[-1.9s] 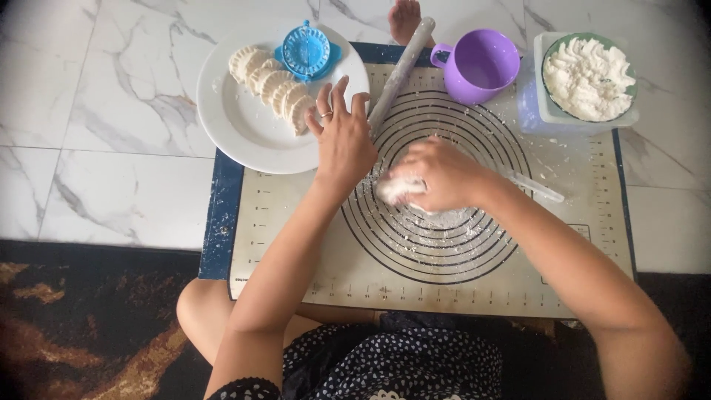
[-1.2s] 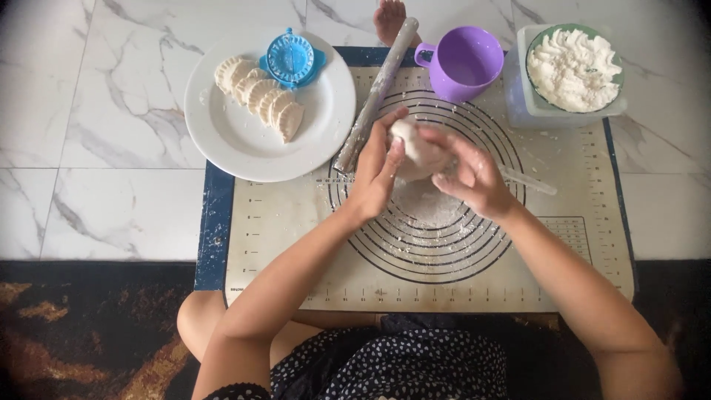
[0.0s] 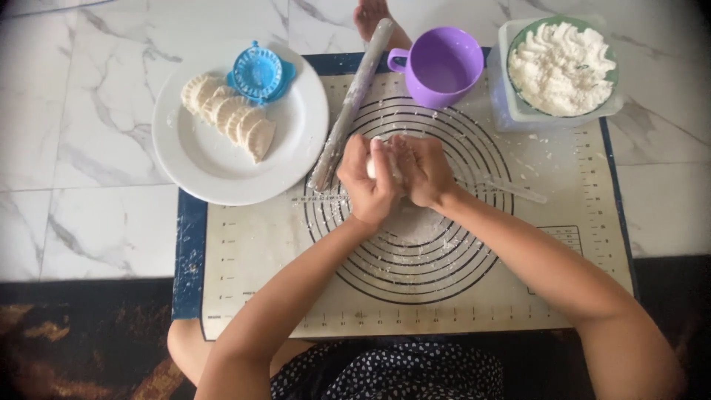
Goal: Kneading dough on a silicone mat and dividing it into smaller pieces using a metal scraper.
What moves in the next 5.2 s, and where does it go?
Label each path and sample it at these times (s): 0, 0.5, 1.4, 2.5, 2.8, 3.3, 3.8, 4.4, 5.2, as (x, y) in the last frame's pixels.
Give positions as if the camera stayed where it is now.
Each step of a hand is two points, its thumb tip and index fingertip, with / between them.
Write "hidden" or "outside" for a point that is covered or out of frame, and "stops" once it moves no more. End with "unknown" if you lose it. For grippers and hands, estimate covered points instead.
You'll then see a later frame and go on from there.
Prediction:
large lump of white dough: (388, 161) (389, 165) (388, 162) (403, 167) (402, 169) (402, 170) (404, 172) (404, 171) (389, 164)
left hand: (377, 141)/(383, 160) (377, 125)/(391, 151) (368, 158)/(368, 124) (375, 154)/(377, 104) (378, 153)/(379, 108) (384, 151)/(379, 111) (384, 149)/(381, 112) (381, 147)/(380, 109) (360, 140)/(352, 105)
right hand: (399, 130)/(397, 172) (391, 126)/(393, 168) (393, 166)/(410, 156) (473, 234)/(464, 227) (501, 236)/(492, 227) (518, 182)/(503, 170) (552, 163)/(539, 145) (490, 167)/(480, 162) (421, 188)/(414, 172)

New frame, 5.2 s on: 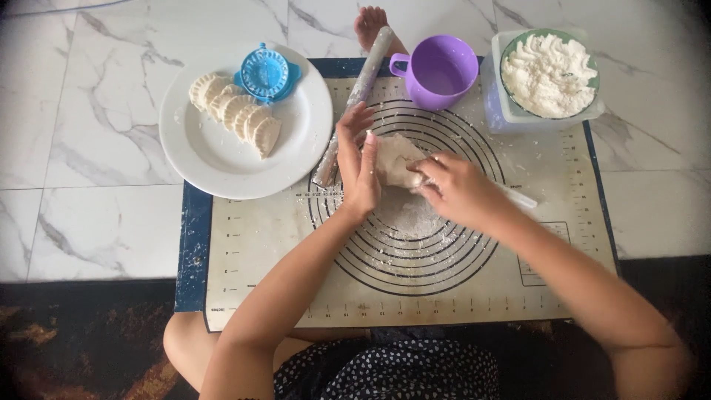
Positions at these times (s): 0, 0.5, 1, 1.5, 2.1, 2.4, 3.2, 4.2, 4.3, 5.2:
large lump of white dough: (397, 160) (385, 185) (383, 185) (390, 132) (395, 153) (390, 146) (393, 144) (396, 147) (396, 148) (403, 167)
left hand: (371, 136)/(363, 103) (352, 142)/(346, 110) (366, 167)/(357, 117) (342, 139)/(340, 104) (376, 123)/(385, 119) (387, 133)/(372, 109) (384, 124)/(380, 136) (386, 117)/(383, 136) (385, 115)/(384, 135) (380, 193)/(401, 145)
right hand: (426, 184)/(420, 168) (364, 150)/(371, 164) (374, 142)/(383, 166) (413, 79)/(403, 119) (403, 122)/(397, 128) (394, 102)/(395, 151) (397, 112)/(392, 138) (398, 112)/(403, 140) (400, 113)/(403, 139) (430, 182)/(416, 168)

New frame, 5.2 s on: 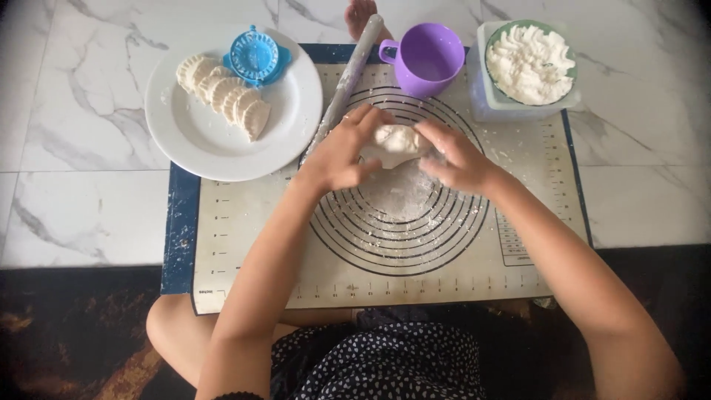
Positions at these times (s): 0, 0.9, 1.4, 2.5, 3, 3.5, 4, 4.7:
large lump of white dough: (396, 144) (406, 172) (403, 159) (400, 158) (400, 158) (389, 144) stops
left hand: (372, 169)/(394, 123) (399, 136)/(397, 106) (391, 123)/(394, 130) (395, 105)/(390, 135) (407, 105)/(394, 139) (373, 93)/(373, 85) (408, 124)/(377, 144) (400, 118)/(379, 144)
right hand: (421, 161)/(408, 147) (411, 136)/(412, 160) (402, 109)/(403, 140) (407, 103)/(402, 133) (402, 103)/(402, 129) (398, 145)/(395, 137) (393, 127)/(395, 146) (395, 117)/(401, 144)

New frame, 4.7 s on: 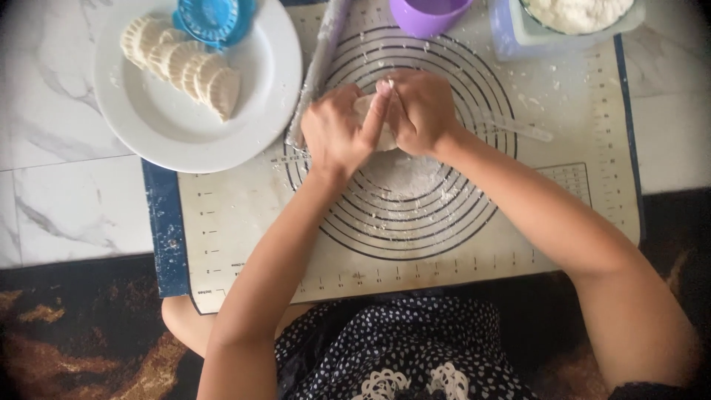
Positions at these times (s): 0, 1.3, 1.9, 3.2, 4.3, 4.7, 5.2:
large lump of white dough: (379, 120) (380, 119) (360, 140) (381, 134) (381, 84) (378, 87) (372, 86)
small piece of white dough: hidden hidden hidden hidden (449, 55) (424, 102) (394, 148)
left hand: (385, 88)/(365, 120) (377, 78)/(361, 118) (273, 84)/(343, 42) (242, 70)/(270, 40) (408, 110)/(398, 70) (377, 114)/(385, 77) (391, 164)/(382, 138)
right hand: (379, 87)/(393, 117) (383, 83)/(390, 106) (362, 133)/(365, 90) (343, 155)/(356, 146) (440, 66)/(444, 41) (429, 117)/(412, 106) (413, 151)/(398, 129)

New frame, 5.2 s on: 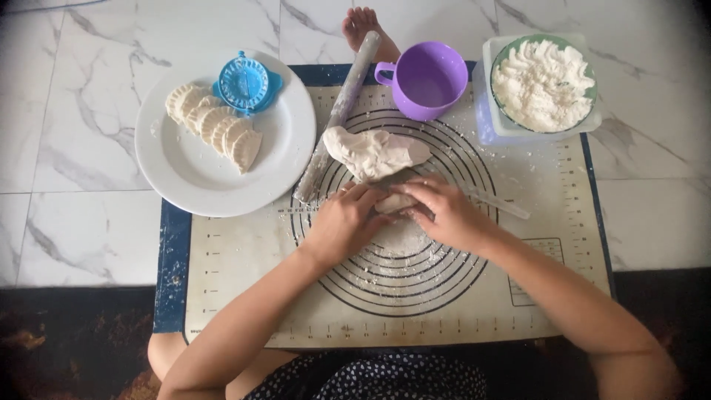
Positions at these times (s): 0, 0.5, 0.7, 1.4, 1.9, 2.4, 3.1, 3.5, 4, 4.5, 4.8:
left hand: (391, 218)/(384, 194) (390, 204)/(387, 196) (394, 205)/(384, 197) (396, 223)/(390, 197) (399, 218)/(391, 201) (398, 210)/(389, 203) (389, 211)/(388, 194) (399, 225)/(396, 190) (393, 219)/(389, 180) (391, 221)/(386, 181) (390, 221)/(392, 201)
right hand: (412, 207)/(399, 187) (416, 207)/(393, 187) (413, 207)/(389, 181) (426, 213)/(408, 202) (419, 215)/(402, 198) (423, 208)/(401, 192) (437, 224)/(410, 205) (422, 219)/(401, 193) (418, 208)/(393, 195) (408, 212)/(391, 192) (427, 219)/(405, 196)

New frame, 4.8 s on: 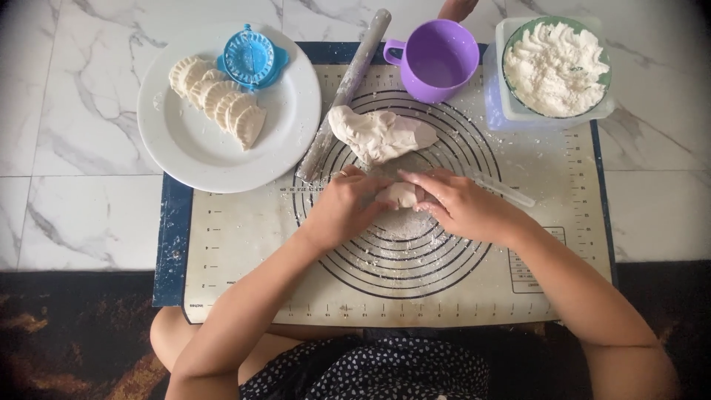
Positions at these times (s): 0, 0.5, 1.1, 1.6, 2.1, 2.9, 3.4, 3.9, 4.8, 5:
left hand: (390, 205)/(393, 184) (396, 200)/(394, 187) (394, 190)/(386, 186) (394, 211)/(393, 189) (392, 198)/(390, 191) (391, 200)/(388, 177) (395, 215)/(389, 171) (395, 204)/(394, 165) (387, 202)/(383, 172) (394, 211)/(397, 182)
right hand: (427, 203)/(406, 180) (418, 196)/(403, 183) (419, 187)/(399, 174) (417, 207)/(408, 189) (420, 196)/(404, 184) (428, 194)/(409, 178) (426, 208)/(406, 184) (420, 200)/(400, 181) (428, 201)/(400, 187) (426, 202)/(408, 184)

